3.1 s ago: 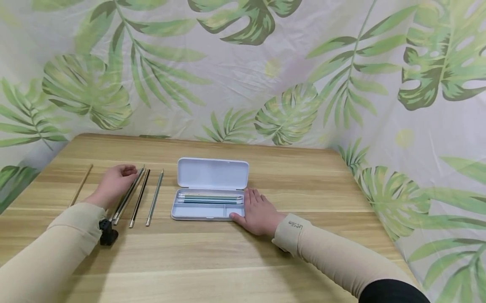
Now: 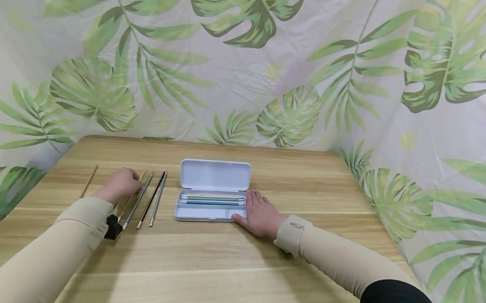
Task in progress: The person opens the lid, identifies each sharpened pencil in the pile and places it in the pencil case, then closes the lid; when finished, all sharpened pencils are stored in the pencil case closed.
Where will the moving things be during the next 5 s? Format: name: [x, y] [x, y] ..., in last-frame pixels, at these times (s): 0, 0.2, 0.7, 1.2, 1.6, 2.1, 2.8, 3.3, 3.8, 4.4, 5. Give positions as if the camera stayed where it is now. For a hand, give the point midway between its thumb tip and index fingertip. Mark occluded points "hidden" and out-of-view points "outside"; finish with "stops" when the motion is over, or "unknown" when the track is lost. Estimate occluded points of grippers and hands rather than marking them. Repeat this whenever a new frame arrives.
sharpened yellow pencil: [131, 195] [131, 189] [159, 170] [186, 171] [197, 171] [206, 179] [211, 189] [213, 201] stops
left hand: [132, 184] [132, 180] [157, 162] [184, 163] [194, 164] [203, 176] [210, 187] [198, 180] [141, 166] [132, 182] [138, 190]

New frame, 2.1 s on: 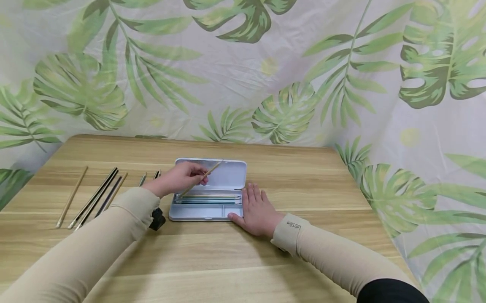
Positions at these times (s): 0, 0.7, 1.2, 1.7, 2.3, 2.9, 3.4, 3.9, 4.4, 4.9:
sharpened yellow pencil: [201, 178] [206, 189] [208, 201] stops
sharpened teal pencil: [143, 180] [143, 180] [143, 180] [143, 180] [143, 180] [130, 204] [129, 202] [146, 174] [176, 170] [196, 177]
left hand: [198, 176] [205, 187] [192, 180] [133, 166] [124, 182] [130, 191] [127, 188] [143, 162] [174, 160] [193, 171]

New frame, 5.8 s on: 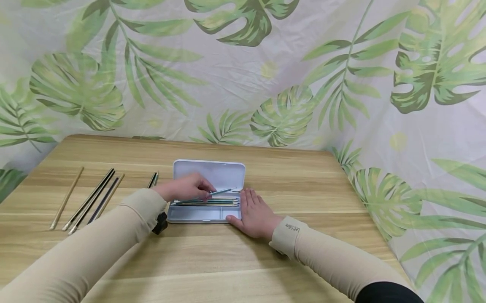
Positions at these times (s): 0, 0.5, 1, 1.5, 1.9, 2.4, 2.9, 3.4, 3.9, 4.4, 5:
sharpened teal pencil: [156, 180] [156, 180] [156, 180] [156, 180] [148, 202] [146, 199] [155, 174] [184, 171] [198, 177] [205, 186] [206, 200]
black pencil: [152, 181] [152, 181] [141, 204] [134, 198] [120, 191] stops
left hand: [203, 193] [202, 192] [150, 169] [145, 184] [149, 190] [146, 185] [156, 160] [183, 164] [197, 172] [206, 184] [207, 189]

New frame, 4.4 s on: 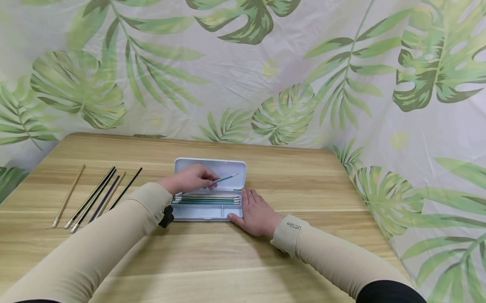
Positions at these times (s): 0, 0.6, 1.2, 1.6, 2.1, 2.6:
sharpened teal pencil: [207, 184] [207, 199] [207, 199] [207, 199] hidden hidden
left hand: [207, 182] [208, 187] [183, 149] [187, 163] [186, 193] unknown
right hand: [227, 201] [228, 201] [227, 201] [227, 200] [225, 187] unknown

